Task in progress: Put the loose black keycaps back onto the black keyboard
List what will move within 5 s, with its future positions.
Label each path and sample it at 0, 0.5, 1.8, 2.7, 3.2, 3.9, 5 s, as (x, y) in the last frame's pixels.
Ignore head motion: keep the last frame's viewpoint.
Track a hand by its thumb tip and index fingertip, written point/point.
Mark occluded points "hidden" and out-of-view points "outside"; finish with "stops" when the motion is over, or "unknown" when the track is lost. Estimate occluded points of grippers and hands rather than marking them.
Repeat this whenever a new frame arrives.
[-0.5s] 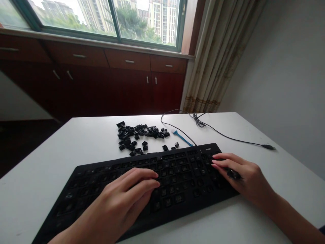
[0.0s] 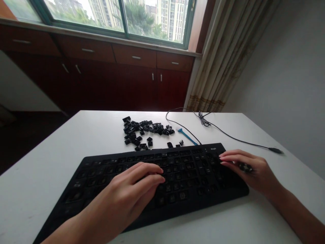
handful of black keycaps: (245, 167) (242, 170) (192, 172) (210, 175) (200, 206) (193, 179) (161, 130)
black keycap: (221, 160) (218, 161) (163, 163) hidden hidden hidden hidden
left hand: (152, 185)/(164, 182) (152, 185)/(165, 182) (156, 176)/(156, 161) (156, 189)/(163, 157) (154, 176)/(160, 163) (132, 150)/(133, 140) (145, 132)/(149, 134)
right hand: (227, 166)/(222, 162) (226, 166)/(219, 164) (174, 169)/(167, 161) (186, 174)/(180, 171) (190, 195)/(177, 194) (160, 172)/(182, 201) (153, 133)/(155, 132)

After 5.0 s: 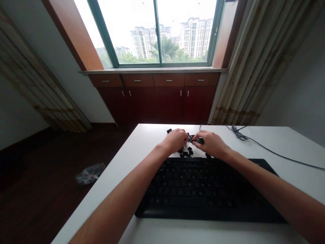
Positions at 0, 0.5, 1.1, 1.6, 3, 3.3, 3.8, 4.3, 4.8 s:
handful of black keycaps: (200, 140) (239, 164) (238, 176) (233, 181) (235, 195) (237, 191) (233, 191) (232, 191) (235, 189)
black keycap: hidden (191, 154) (197, 169) (200, 176) (194, 167) stops
black keycap: (191, 139) (216, 161) (216, 168) (213, 175) hidden hidden hidden hidden hidden
left hand: (186, 141)/(189, 143) (192, 160)/(193, 151) (199, 178)/(199, 167) (201, 181)/(204, 173) (197, 172)/(196, 165) stops
right hand: (194, 143)/(194, 141) (219, 166)/(214, 159) (220, 175)/(214, 164) (218, 182)/(214, 173) (224, 197)/(212, 187) (223, 191)/(217, 185) (222, 189)/(213, 188) (219, 189)/(215, 188) (219, 193)/(214, 184)

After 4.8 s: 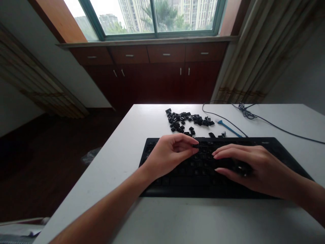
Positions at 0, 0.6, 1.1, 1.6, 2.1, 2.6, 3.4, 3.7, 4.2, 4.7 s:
handful of black keycaps: (243, 169) (243, 147) (236, 157) (233, 168) (236, 175) (231, 185) (229, 183) (247, 162) (225, 162) (214, 119)
black keycap: (196, 146) (196, 142) (197, 146) (203, 155) hidden hidden hidden hidden hidden hidden
left hand: (200, 152)/(199, 145) (200, 149)/(199, 141) (201, 155)/(201, 143) (205, 164)/(205, 152) (204, 164)/(203, 148) (195, 146)/(193, 141) (192, 143)/(191, 139) (190, 141)/(188, 136) (165, 118)/(164, 114) (175, 131)/(180, 126)
right hand: (223, 172)/(219, 164) (214, 139)/(232, 166) (215, 151)/(210, 143) (215, 161)/(206, 154) (219, 171)/(210, 170) (216, 180)/(209, 182) (216, 179)/(212, 182) (219, 160)/(227, 171) (194, 155)/(215, 183) (200, 121)/(199, 121)

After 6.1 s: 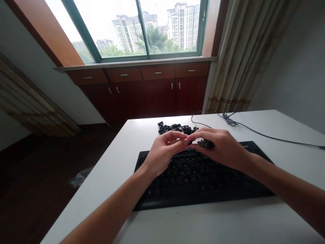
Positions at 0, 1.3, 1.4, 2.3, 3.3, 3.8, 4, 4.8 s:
handful of black keycaps: (206, 144) (225, 157) (224, 163) (222, 168) (215, 147) (196, 130) (184, 136) (180, 134)
left hand: (188, 142)/(186, 138) (193, 158)/(197, 156) (193, 157)/(197, 157) (193, 158)/(197, 157) (155, 130)/(155, 129) (165, 142)/(163, 138) (166, 142)/(164, 137) (159, 127)/(163, 126)
right hand: (195, 147)/(189, 141) (213, 159)/(208, 156) (212, 164)/(209, 164) (212, 167)/(211, 169) (198, 140)/(213, 162) (182, 131)/(188, 137) (177, 139)/(175, 136) (175, 139)/(177, 136)

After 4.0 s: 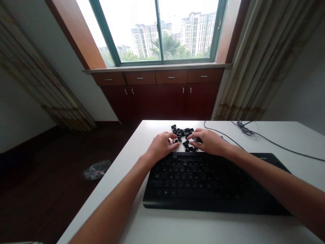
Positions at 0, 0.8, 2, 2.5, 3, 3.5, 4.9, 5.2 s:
handful of black keycaps: (198, 140) (193, 138) (210, 133) (229, 137) (250, 153) (254, 165) (268, 160) (266, 153)
black keycap: hidden (176, 130) (193, 136) (194, 135) (200, 145) (205, 152) hidden (198, 143)
black keycap: hidden hidden hidden (207, 136) (224, 151) (227, 157) hidden hidden
left hand: (180, 144)/(178, 139) (176, 129)/(178, 128) (196, 140)/(194, 134) (196, 139)/(195, 131) (206, 151)/(203, 142) (212, 159)/(209, 149) (194, 138)/(195, 133) (201, 148)/(199, 140)
right hand: (191, 142)/(189, 140) (188, 142)/(189, 140) (195, 133)/(193, 131) (208, 140)/(205, 132) (225, 157)/(222, 149) (235, 165)/(229, 157) (245, 152)/(248, 148) (244, 149)/(242, 146)

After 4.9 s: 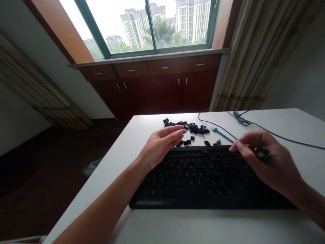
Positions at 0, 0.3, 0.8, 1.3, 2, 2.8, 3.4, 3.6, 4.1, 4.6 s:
handful of black keycaps: (262, 154) (261, 146) (244, 156) (243, 156) (242, 157) (241, 159) (242, 159) (241, 159) (241, 161) (240, 161)
left hand: (182, 133)/(184, 128) (190, 144)/(189, 135) (197, 159)/(201, 157) (193, 155)/(196, 152) (204, 159)/(208, 158) (206, 160)/(212, 163) (206, 159)/(212, 162) (206, 159)/(212, 162) (180, 148)/(184, 144) (168, 156)/(179, 160)
right hand: (238, 146)/(241, 142) (237, 142)/(235, 139) (228, 153)/(226, 149) (230, 153)/(224, 148) (229, 154)/(223, 150) (228, 155)/(223, 151) (229, 156)/(223, 151) (229, 155)/(223, 151) (227, 158)/(222, 153) (226, 159)/(220, 153)

